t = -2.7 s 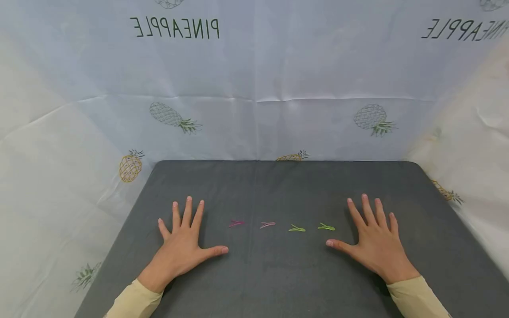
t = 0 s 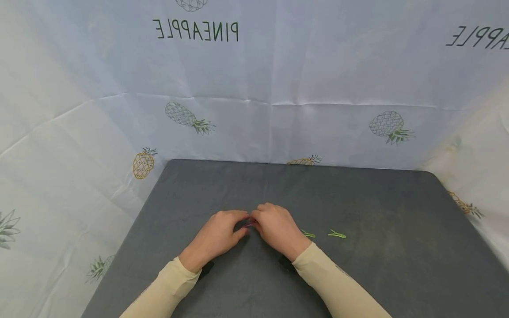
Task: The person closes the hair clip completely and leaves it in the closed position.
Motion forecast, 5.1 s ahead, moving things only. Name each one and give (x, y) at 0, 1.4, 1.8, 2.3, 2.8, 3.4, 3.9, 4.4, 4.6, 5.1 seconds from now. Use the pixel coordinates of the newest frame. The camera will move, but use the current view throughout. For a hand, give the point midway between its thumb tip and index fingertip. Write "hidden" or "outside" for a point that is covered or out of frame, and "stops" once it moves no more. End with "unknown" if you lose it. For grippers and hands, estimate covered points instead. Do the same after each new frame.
right hand: (252, 227) (257, 231) stops

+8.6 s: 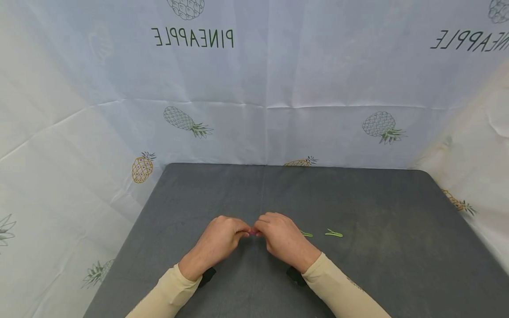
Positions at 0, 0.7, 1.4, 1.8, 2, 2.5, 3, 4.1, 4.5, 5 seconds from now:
magenta hair clip: (253, 231) (251, 233) (242, 233) (244, 230) hidden hidden hidden hidden hidden hidden
left hand: (249, 237) (250, 237) (242, 236) (244, 233) (253, 231) (273, 233) stops
right hand: (259, 236) (254, 237) (269, 234) (289, 232) (289, 232) (278, 232) stops

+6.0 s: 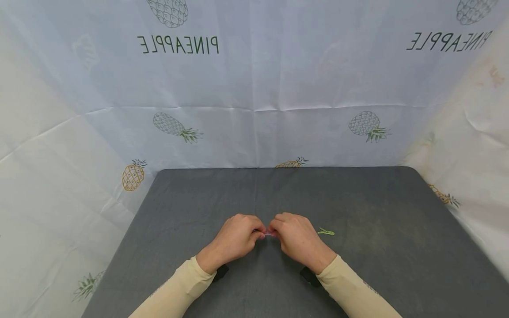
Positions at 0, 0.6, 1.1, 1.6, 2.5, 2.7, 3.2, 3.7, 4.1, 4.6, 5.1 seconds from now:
left hand: (264, 239) (264, 239) (264, 239) (266, 239) (266, 235) (271, 233) (290, 235) (296, 236) stops
right hand: (274, 236) (272, 236) (270, 238) (272, 239) (287, 236) (295, 236) (299, 236) (300, 237) stops

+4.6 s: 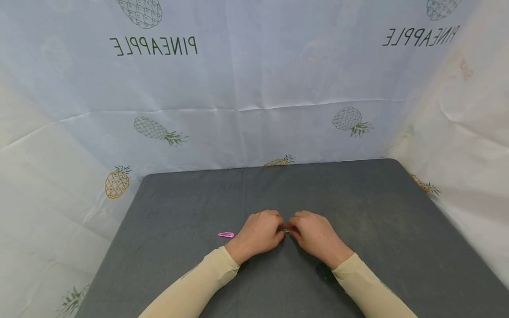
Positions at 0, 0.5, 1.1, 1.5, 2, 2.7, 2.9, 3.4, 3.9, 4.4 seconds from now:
right hand: (291, 235) (293, 237) (292, 235) (292, 235) (292, 234) (292, 236) (292, 238) (293, 239) (303, 237) (322, 232)

